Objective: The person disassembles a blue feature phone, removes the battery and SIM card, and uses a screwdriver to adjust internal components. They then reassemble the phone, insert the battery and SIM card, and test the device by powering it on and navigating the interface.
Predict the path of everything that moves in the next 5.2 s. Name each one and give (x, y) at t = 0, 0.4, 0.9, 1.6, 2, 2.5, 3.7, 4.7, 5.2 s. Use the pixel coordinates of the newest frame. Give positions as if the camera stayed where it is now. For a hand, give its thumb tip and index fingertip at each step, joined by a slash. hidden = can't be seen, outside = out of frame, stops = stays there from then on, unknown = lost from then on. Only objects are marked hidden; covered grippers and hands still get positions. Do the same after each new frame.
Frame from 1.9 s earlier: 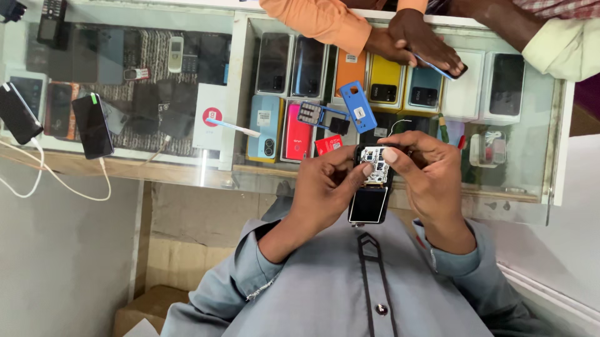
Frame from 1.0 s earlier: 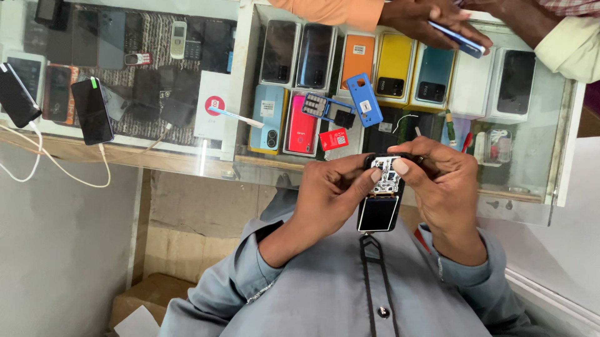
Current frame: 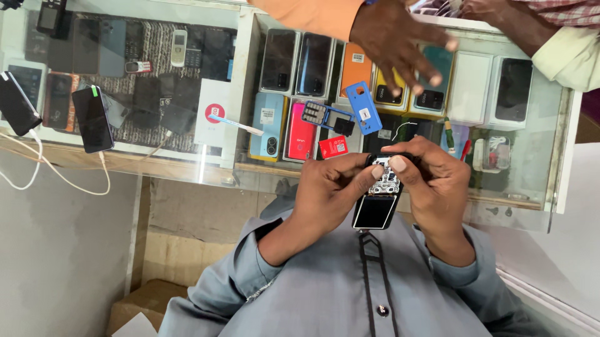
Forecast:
opened black feature phone body with screen: (379, 191) (382, 191) (387, 193) (383, 193) (385, 189) (390, 190) (375, 187) (377, 188) (380, 165)
left hand: (379, 171)/(381, 162) (380, 173)/(385, 157) (383, 177)/(391, 160) (377, 170)/(384, 164) (381, 165)/(386, 163) (389, 178)/(394, 164) (375, 163)/(373, 162) (373, 199)/(393, 169) (379, 178)/(385, 139)
right hand: (393, 158)/(388, 152) (395, 156)/(391, 150) (397, 160)/(394, 154) (401, 165)/(393, 155) (400, 173)/(396, 157) (403, 174)/(403, 155) (387, 159)/(383, 152) (406, 165)/(395, 171) (418, 154)/(424, 144)

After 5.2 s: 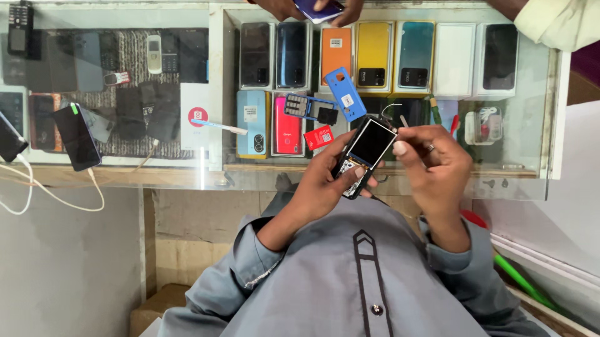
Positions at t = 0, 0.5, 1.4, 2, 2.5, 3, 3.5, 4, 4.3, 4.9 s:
opened black feature phone body with screen: (363, 157) (365, 152) (354, 153) (370, 165) (371, 170) (369, 171) (367, 171) (364, 169) (364, 169) (373, 172)
left hand: (362, 171)/(365, 129) (366, 167)/(364, 123) (353, 149)/(356, 121) (369, 167)/(377, 141) (368, 168)/(379, 145) (368, 167)/(380, 144) (365, 167)/(376, 142) (363, 167)/(373, 143) (360, 170)/(369, 141) (370, 179)/(380, 151)
right hand: (399, 142)/(404, 131) (395, 140)/(405, 132) (370, 198)/(378, 187) (399, 124)/(396, 107) (387, 149)/(384, 133) (392, 142)/(376, 138) (374, 152)/(376, 136) (367, 151)/(376, 137) (368, 150)/(377, 139) (382, 160)/(383, 144)

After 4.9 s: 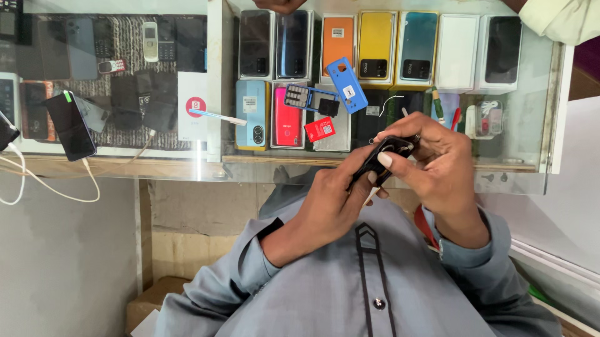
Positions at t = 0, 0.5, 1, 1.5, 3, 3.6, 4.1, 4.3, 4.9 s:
opened black feature phone body with screen: (377, 167) (380, 172) (367, 161) (366, 162) (296, 148) (263, 157) (289, 136) (303, 131) (320, 149)
small black plastic cover: (328, 107) (328, 107) (328, 107) (328, 107) (328, 107) (309, 108) (300, 136) (304, 137) (366, 267)
left hand: (373, 174)/(384, 145) (374, 176)/(388, 146) (363, 159)/(375, 135) (364, 160)/(375, 136) (292, 144)/(300, 124) (260, 152)/(266, 134) (299, 137)/(296, 118) (328, 142)/(313, 108) (310, 143)/(330, 124)
right hand: (386, 154)/(387, 138) (393, 151)/(391, 145) (420, 127)/(414, 113) (399, 137)/(399, 125) (430, 119)/(434, 122) (321, 115)/(326, 99) (344, 136)/(348, 136) (352, 136)/(351, 136) (405, 250)/(415, 225)

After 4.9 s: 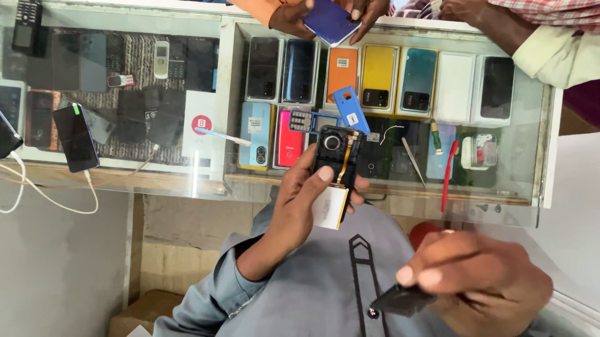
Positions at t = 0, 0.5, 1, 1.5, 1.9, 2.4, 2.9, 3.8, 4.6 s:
opened black feature phone body with screen: (336, 172) (348, 187) (350, 190) (356, 193) (355, 192) (351, 189) (350, 185) (349, 193) (338, 187)
small black plastic cover: (403, 301) (338, 182) (333, 188) (353, 187) (355, 179) (357, 172) (358, 168) (353, 180) (344, 175)
left hand: (328, 167)/(345, 148) (333, 173)/(361, 157) (349, 179)/(368, 169) (356, 182)/(373, 174) (352, 175)/(369, 178) (349, 169)/(368, 167) (345, 165)/(365, 163) (345, 168)/(365, 171) (334, 165)/(351, 166)
right hand: (421, 278)/(432, 255) (367, 165)/(377, 156) (364, 161)/(374, 149) (371, 166)/(372, 158) (367, 168)/(372, 164) (372, 167)/(370, 161) (368, 169)/(370, 167) (359, 161)/(360, 166) (366, 169)/(359, 158)

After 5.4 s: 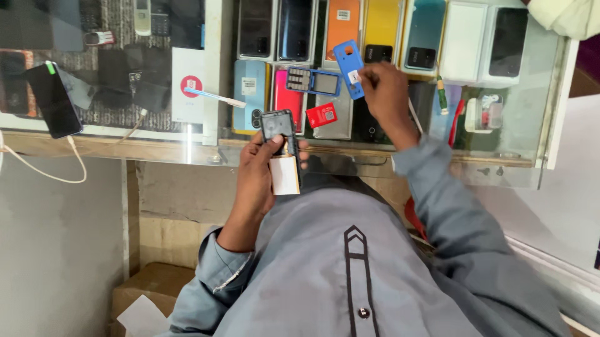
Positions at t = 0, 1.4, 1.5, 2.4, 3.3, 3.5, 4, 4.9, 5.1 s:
opened black feature phone body with screen: (282, 150) (338, 127) (336, 125) (324, 116) (321, 130) (319, 130) (325, 133) (333, 138) (335, 138)
small black plastic cover: (277, 126) (337, 103) (335, 102) (315, 91) (312, 105) (309, 105) (318, 108) (335, 118) (337, 119)
green and yellow screwdriver: (442, 95) (442, 95) (442, 95) (420, 138) (412, 159) (411, 156) (414, 154) (390, 160) (391, 160)
left hand: (278, 137)/(287, 129) (360, 127)/(360, 118) (358, 127)/(358, 117) (349, 115)/(345, 102) (349, 131)/(345, 117) (348, 130)/(342, 114) (340, 124)/(350, 101) (347, 127)/(357, 116) (348, 126)/(359, 117)
right hand: (361, 79)/(363, 75) (369, 130)/(369, 127) (380, 125)/(379, 121) (430, 146)/(431, 129) (403, 157)/(412, 144) (403, 155)/(410, 142) (409, 152)/(414, 141) (384, 161)/(395, 149) (385, 159)/(396, 149)

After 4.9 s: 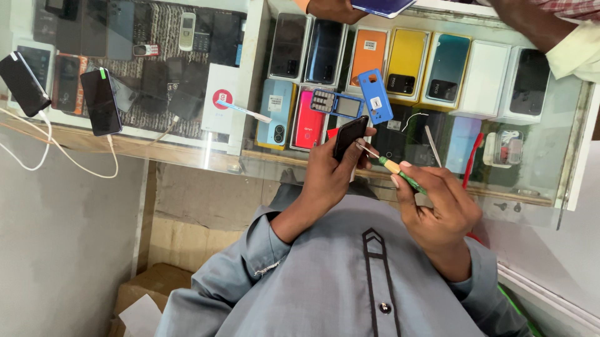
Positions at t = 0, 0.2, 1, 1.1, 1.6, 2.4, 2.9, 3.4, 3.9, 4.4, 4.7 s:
opened black feature phone body with screen: (349, 150) (350, 150) (355, 165) (357, 165) (358, 161) (357, 161) (355, 161) (355, 161) (352, 144) (358, 146) (360, 148)
small black plastic cover: (352, 132) (353, 133) (361, 148) (362, 148) (363, 144) (362, 144) (360, 144) (359, 145) (356, 123) (360, 123) (361, 123)
green and yellow screwdriver: (401, 174) (402, 173) (388, 160) (389, 160) (387, 154) (388, 151) (386, 152) (382, 155) (464, 148) hidden hidden
left hand: (363, 140)/(372, 131) (363, 140)/(375, 132) (363, 159)/(367, 167) (367, 159)/(369, 168) (369, 154)/(372, 164) (367, 156)/(370, 165) (366, 155)/(370, 164) (365, 155)/(369, 163) (354, 129)/(377, 135) (338, 109)/(388, 121) (337, 108)/(387, 120)
right hand: (396, 174)/(407, 164) (396, 173)/(407, 163) (379, 160)/(388, 156) (380, 157)/(388, 155) (383, 155)/(388, 152) (380, 149)/(390, 151) (381, 151)/(386, 150) (379, 154)/(380, 152) (462, 152)/(470, 139) (431, 150)/(446, 136) (360, 194)/(366, 175)

